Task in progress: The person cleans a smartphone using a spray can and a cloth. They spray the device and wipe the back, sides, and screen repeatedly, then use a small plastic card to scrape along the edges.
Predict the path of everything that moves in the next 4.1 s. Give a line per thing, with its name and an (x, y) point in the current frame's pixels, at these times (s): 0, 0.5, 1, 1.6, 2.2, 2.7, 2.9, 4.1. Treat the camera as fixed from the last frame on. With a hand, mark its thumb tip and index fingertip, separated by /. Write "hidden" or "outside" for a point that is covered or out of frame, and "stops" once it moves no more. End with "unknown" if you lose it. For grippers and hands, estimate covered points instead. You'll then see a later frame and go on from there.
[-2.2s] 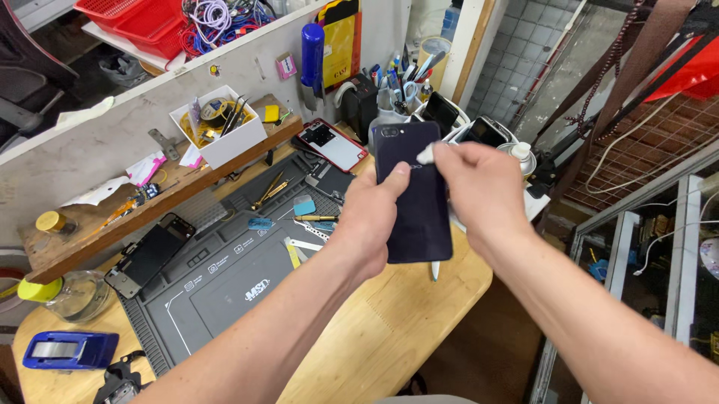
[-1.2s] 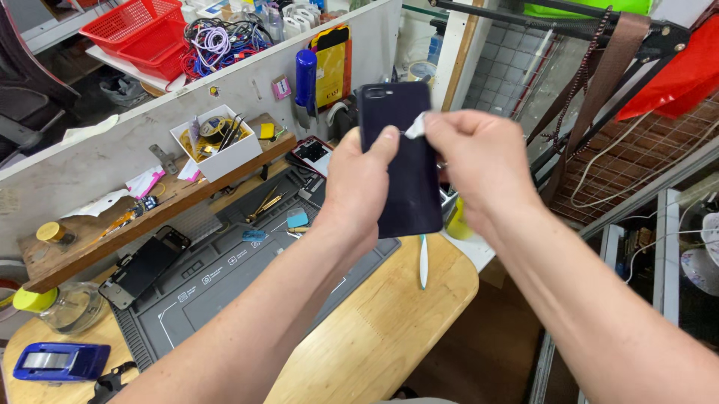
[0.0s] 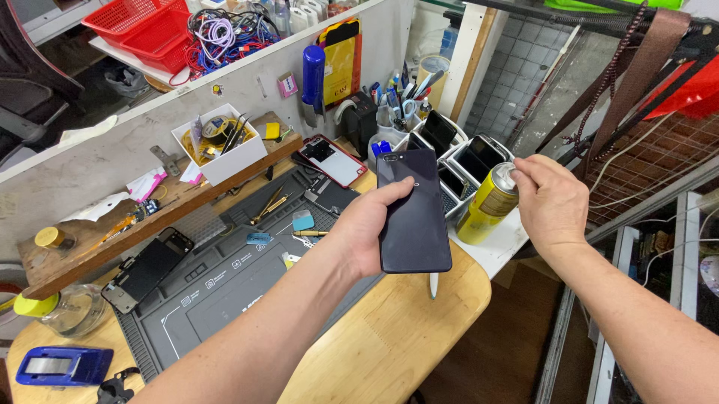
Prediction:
dark purple Oppo smartphone: (413, 211) (422, 200) (413, 208) (418, 193) (407, 201) (402, 195) (403, 206) (387, 226)
small white cloth: (509, 171) (519, 158) (428, 204) (377, 261) (424, 191) (393, 238) (469, 149) (417, 192)
left hand: (408, 178)/(427, 192) (383, 154)/(445, 169) (395, 156)/(442, 172) (398, 143)/(449, 163) (388, 140)/(442, 158) (380, 137)/(428, 150) (383, 147)/(435, 182) (407, 187)/(425, 179)
right hand: (516, 171)/(518, 162) (524, 164)/(526, 156) (427, 201)/(426, 193) (411, 230)/(397, 223) (434, 206)/(430, 198) (412, 234)/(401, 222) (485, 166)/(483, 159) (426, 195)/(421, 185)

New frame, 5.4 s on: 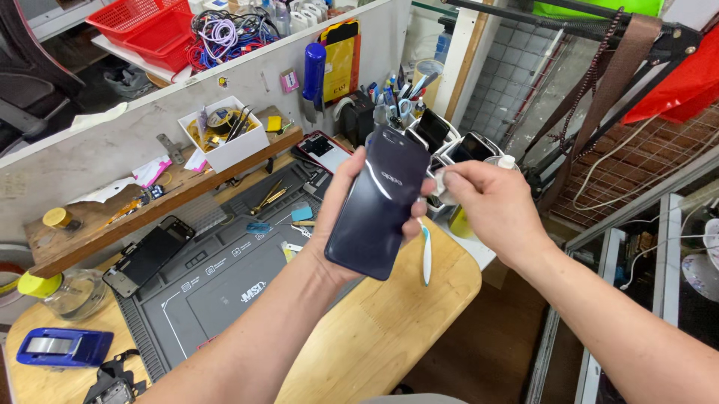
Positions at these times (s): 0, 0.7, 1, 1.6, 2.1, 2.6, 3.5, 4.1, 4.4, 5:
dark purple Oppo smartphone: (377, 203) (388, 203) (386, 202) (373, 224) (368, 206) (386, 207) (383, 216) (362, 230) (363, 240) (367, 238)
small white cloth: (442, 185) (360, 245) (361, 229) (383, 193) (446, 141) (353, 229) (374, 172) (330, 267) (351, 220) (378, 191)
left hand: (365, 147)/(423, 160) (388, 177)/(400, 206) (399, 164)/(414, 193) (390, 171)/(407, 205) (357, 142)/(422, 170) (378, 147)/(412, 164) (376, 159)/(412, 177) (354, 192)/(390, 203) stops
right hand: (439, 173)/(433, 173) (377, 219)/(369, 205) (371, 201)/(364, 189) (388, 189)/(379, 184) (462, 144)/(454, 140) (368, 214)/(367, 208) (379, 189)/(378, 180) (352, 256)/(353, 250) (367, 229)/(367, 224) (377, 199)/(375, 193)

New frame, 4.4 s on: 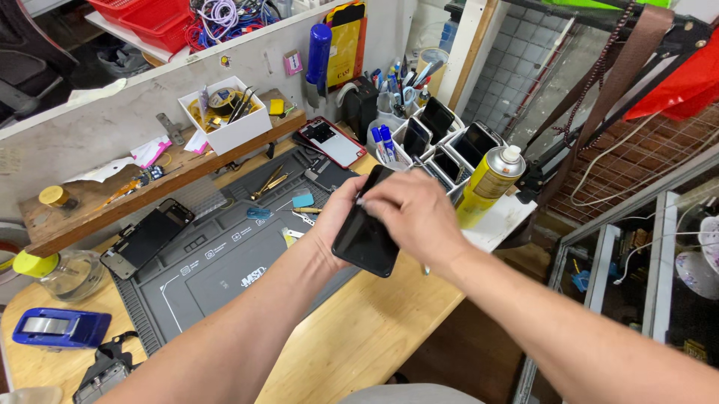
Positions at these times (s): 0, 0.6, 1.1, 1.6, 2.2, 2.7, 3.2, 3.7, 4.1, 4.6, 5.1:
dark purple Oppo smartphone: (372, 222) (376, 220) (372, 205) (374, 195) (351, 206) (336, 214) (365, 235) stops
small white cloth: (362, 201) (391, 172) (351, 181) (359, 175) (510, 134) (509, 144) (448, 176) (381, 213) (378, 229) (376, 228) (391, 220)
left hand: (368, 175)/(395, 188) (368, 173)/(400, 185) (367, 151)/(397, 170) (361, 144)/(391, 156) (330, 176)/(350, 180) (304, 211)/(316, 215) (346, 240)/(352, 238) (346, 251)/(346, 238) stops
right hand: (377, 210)/(378, 205) (390, 180)/(388, 174) (367, 190)/(372, 184) (356, 180)/(359, 175) (513, 144)/(518, 144) (513, 150)/(514, 150) (453, 176)/(451, 168) (380, 216)/(382, 212) (382, 223)/(386, 221) stops

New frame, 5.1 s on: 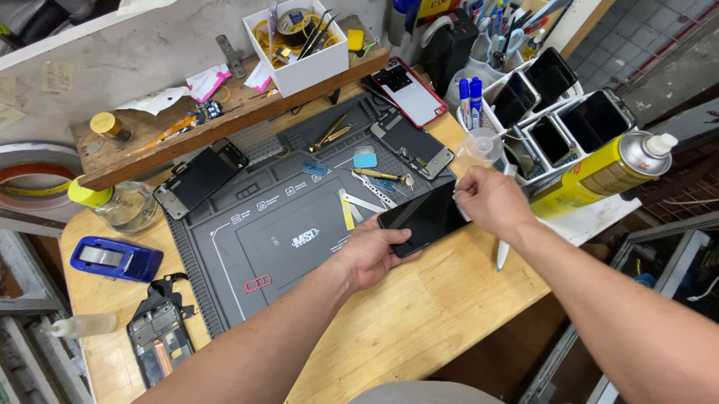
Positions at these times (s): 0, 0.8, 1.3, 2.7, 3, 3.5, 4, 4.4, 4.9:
dark purple Oppo smartphone: (425, 218) (419, 215) (418, 217) (438, 210) stops
small white cloth: (460, 202) (443, 207) (436, 208) (656, 128) (652, 131) (664, 129) (481, 189) (479, 203) (475, 215)
left hand: (407, 231)/(407, 215) (406, 229)/(408, 213) (406, 228)/(407, 214) (413, 213)/(409, 205) (416, 214)/(414, 208) (417, 223)/(410, 209) stops
right hand: (446, 200)/(452, 197) (449, 205)/(454, 201) (447, 204)/(449, 200) (656, 143)/(657, 138) (660, 142)/(662, 139) (662, 140)/(657, 133) (482, 189)/(484, 186) (482, 199)/(488, 199) (478, 198)/(484, 201)

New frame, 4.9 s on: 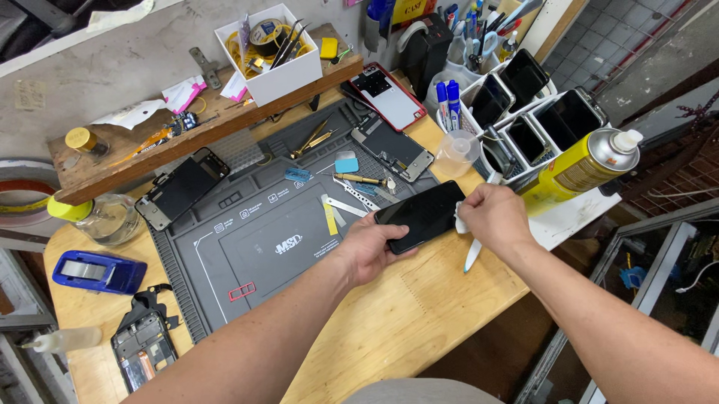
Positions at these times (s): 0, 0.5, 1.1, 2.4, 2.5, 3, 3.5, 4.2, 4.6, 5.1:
dark purple Oppo smartphone: (424, 217) (422, 219) (427, 217) (367, 262) (340, 258) (301, 246) (330, 243) (328, 237) (378, 223) (381, 224)
small white cloth: (461, 219) (446, 217) (459, 208) (426, 196) (423, 195) (406, 189) stops
small translucent blue plastic card: (298, 175) (298, 175) (298, 175) (298, 175) (298, 175) (298, 173) (292, 194) (344, 151) (428, 195) (424, 197)
left hand: (406, 230)/(402, 212) (406, 230)/(403, 213) (407, 231)/(404, 211) (337, 268)/(346, 253) (311, 266)/(322, 258) (276, 262)/(285, 251) (304, 257)/(311, 253) (304, 251)/(307, 243) (357, 232)/(357, 223) (358, 233)/(359, 223)
right hand: (463, 202)/(469, 205) (441, 208)/(445, 207) (450, 202)/(460, 204) (439, 185)/(447, 178) (417, 176)/(417, 170) (307, 180)/(314, 165) (326, 168)/(325, 158) (347, 165)/(347, 140) (429, 202)/(431, 195) (429, 203)/(434, 202)

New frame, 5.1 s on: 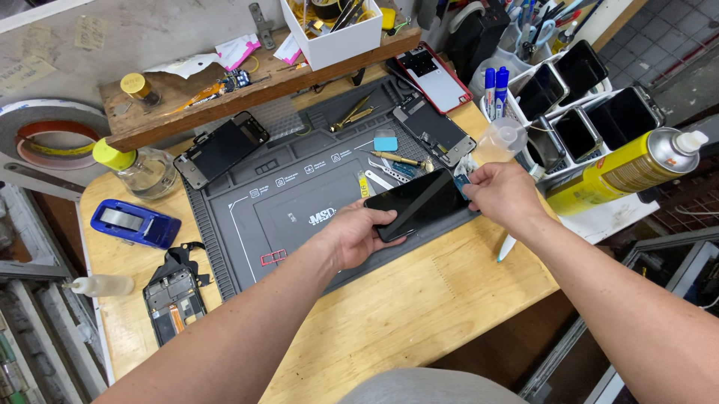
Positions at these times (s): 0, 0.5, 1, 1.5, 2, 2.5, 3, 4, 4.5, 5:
small translucent blue plastic card: (462, 183) (459, 180) (439, 189) (433, 190) (426, 191) (418, 181) (404, 185) (418, 197) (428, 198) (425, 184)
left hand: (394, 210)/(394, 201) (395, 210)/(394, 202) (394, 209)/(395, 201) (392, 209)/(394, 201) (392, 209)/(394, 200) (394, 209)/(394, 199) (391, 200)/(398, 198) (349, 173)/(397, 194) (353, 173)/(398, 195) (381, 199)/(369, 204)
right hand: (467, 189)/(471, 188) (461, 187)/(465, 185) (445, 192)/(451, 190) (441, 190)/(444, 188) (434, 193)/(437, 190) (419, 190)/(424, 187) (407, 192)/(410, 190) (425, 206)/(426, 201) (431, 201)/(435, 195) (427, 186)/(426, 186)

